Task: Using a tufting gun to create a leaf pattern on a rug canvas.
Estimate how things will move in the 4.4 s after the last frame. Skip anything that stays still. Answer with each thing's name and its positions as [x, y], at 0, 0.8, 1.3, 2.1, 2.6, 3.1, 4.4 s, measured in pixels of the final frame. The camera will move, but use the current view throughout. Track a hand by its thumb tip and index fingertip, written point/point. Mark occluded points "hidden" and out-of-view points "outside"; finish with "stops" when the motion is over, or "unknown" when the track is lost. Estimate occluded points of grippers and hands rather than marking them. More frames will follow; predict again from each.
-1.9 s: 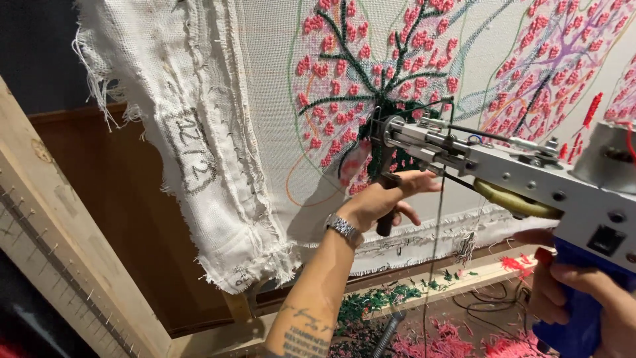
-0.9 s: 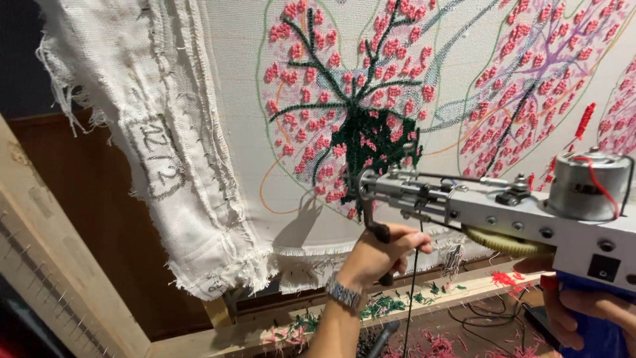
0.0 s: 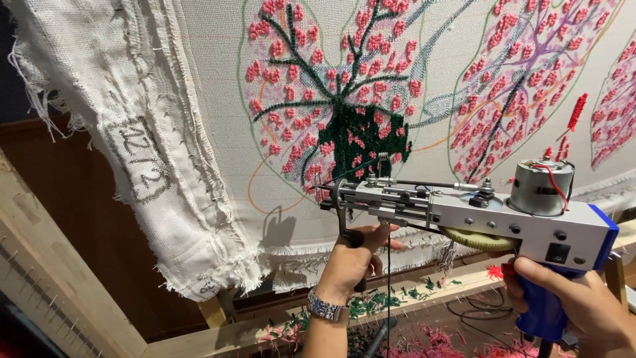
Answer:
silver tufting gun with blue handle: [497, 221] [494, 220] [497, 216] [529, 206] [533, 205] [523, 202] [494, 203]
left hand: [387, 225]/[397, 234] [391, 241]/[399, 246] [401, 232]/[402, 244] [414, 222]/[418, 218] [406, 214]/[415, 214] [403, 209]/[410, 210] [377, 210]/[386, 210]
right hand: [521, 263]/[519, 268] [520, 258]/[516, 261] [526, 253]/[515, 255] [573, 258]/[561, 259] [604, 271]/[591, 268] [593, 270]/[576, 257] [520, 270]/[511, 254]

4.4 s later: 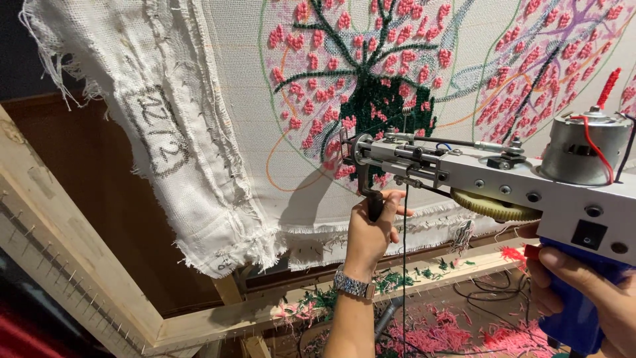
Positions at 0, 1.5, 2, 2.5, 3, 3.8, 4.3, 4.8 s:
silver tufting gun with blue handle: [522, 187] [543, 182] [554, 183] [550, 185] [526, 188] [508, 190] [477, 195] [457, 195]
left hand: [395, 194]/[403, 194] [420, 200]/[427, 204] [434, 202]/[438, 207] [422, 199]/[428, 205] [403, 200]/[409, 204] [392, 198]/[401, 197] [376, 187]/[386, 188] [370, 182]/[380, 187]
right hand: [548, 257]/[536, 241] [594, 252]/[561, 239] [607, 252]/[571, 238] [590, 253]/[562, 243] [558, 255]/[544, 250] [536, 257]/[533, 242] [482, 259]/[494, 249] [444, 265]/[443, 252]

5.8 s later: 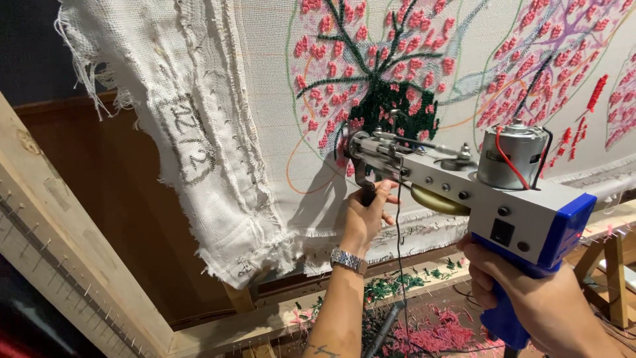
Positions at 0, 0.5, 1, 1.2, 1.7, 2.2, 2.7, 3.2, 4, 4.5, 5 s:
silver tufting gun with blue handle: [475, 191] [480, 186] [489, 180] [512, 184] [557, 187] [546, 197] [521, 194] [491, 192] [484, 198] [484, 202] [488, 195]
left hand: [386, 182]/[395, 183] [385, 177]/[395, 178] [387, 172]/[396, 173] [400, 183]/[407, 173] [441, 207]/[447, 209] [439, 230]/[442, 232] [431, 219]/[433, 223] [411, 192]/[408, 188] [403, 192]/[402, 188] [399, 188]/[399, 185] [398, 184]/[400, 181]
right hand: [471, 252]/[473, 250] [472, 248]/[471, 239] [480, 244]/[474, 234] [508, 250]/[497, 232] [587, 270]/[549, 239] [570, 270]/[545, 251] [544, 264]/[524, 240] [495, 261]/[485, 241] [485, 263]/[481, 253] stops

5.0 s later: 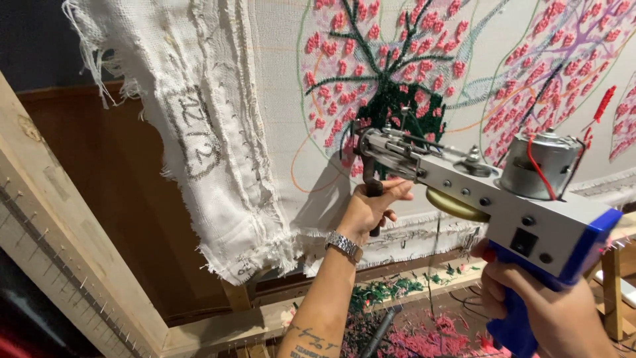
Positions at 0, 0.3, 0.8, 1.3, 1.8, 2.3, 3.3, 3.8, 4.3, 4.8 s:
silver tufting gun with blue handle: [497, 200] [499, 198] [503, 187] [549, 200] [578, 198] [565, 218] [502, 213] [503, 208] [506, 203] [507, 203]
left hand: [406, 185]/[407, 183] [407, 180]/[409, 181] [407, 174]/[409, 173] [444, 197]/[452, 193] [470, 211]/[475, 212] [460, 230]/[470, 220] [416, 193]/[416, 197] [413, 188]/[416, 189] [412, 181]/[411, 188] [413, 178]/[415, 184]
right hand: [494, 267]/[486, 254] [495, 263]/[489, 251] [503, 261]/[493, 242] [560, 283]/[542, 256] [609, 288]/[565, 252] [592, 305]/[563, 273] [501, 277]/[499, 262] [501, 278]/[491, 262] [503, 273]/[488, 253] [501, 272]/[488, 255]

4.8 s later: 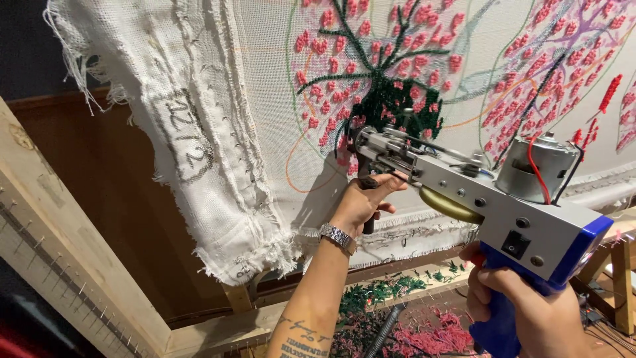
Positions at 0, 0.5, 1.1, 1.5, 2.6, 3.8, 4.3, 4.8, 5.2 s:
silver tufting gun with blue handle: [492, 201] [495, 192] [501, 185] [545, 196] [575, 191] [529, 83] [508, 130] [502, 152] [509, 158]
left hand: [398, 177]/[402, 183] [396, 171]/[402, 174] [399, 164]/[405, 168] [426, 184]/[429, 179] [467, 219]/[473, 226] [385, 164]/[396, 164] [386, 186]/[394, 185] [379, 194]/[389, 195] [379, 196]/[388, 197]
right hand: [485, 272]/[474, 255] [489, 268]/[474, 250] [493, 258]/[479, 240] [556, 278]/[542, 238] outside/[586, 235] [569, 324]/[573, 328] outside [570, 48]/[548, 45] [549, 193]/[527, 182]

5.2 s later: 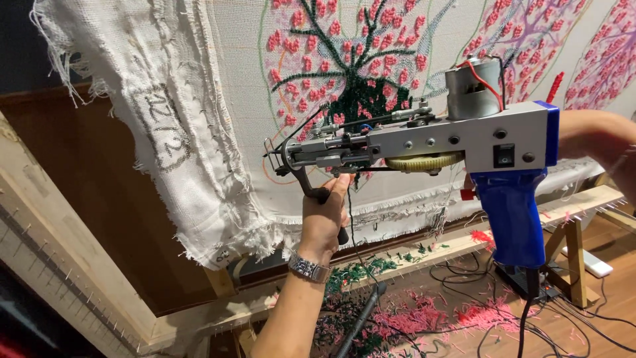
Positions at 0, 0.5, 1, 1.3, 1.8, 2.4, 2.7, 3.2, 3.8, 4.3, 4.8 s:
silver tufting gun with blue handle: [449, 141] [469, 139] [488, 132] [500, 132] [514, 143] [560, 161] [526, 169] [491, 172] [468, 165] [438, 170] [442, 173]
left hand: [344, 177]/[353, 179] [360, 177]/[369, 179] [387, 184]/[391, 189] [393, 178]/[397, 182] [391, 168]/[398, 169] [403, 183]/[404, 190] [380, 186]/[374, 202] [361, 191]/[358, 204] [351, 185]/[351, 195] [341, 177]/[338, 190] [343, 175]/[336, 192]
right hand: [485, 172]/[470, 164] [504, 196]/[478, 195] [546, 199]/[499, 185] [557, 198]/[508, 185] [545, 206]/[512, 198] [568, 231]/[547, 217] [537, 235]/[520, 226] [505, 232]/[489, 226] [481, 222]/[464, 217] [445, 227]/[438, 220] [445, 231]/[435, 222]

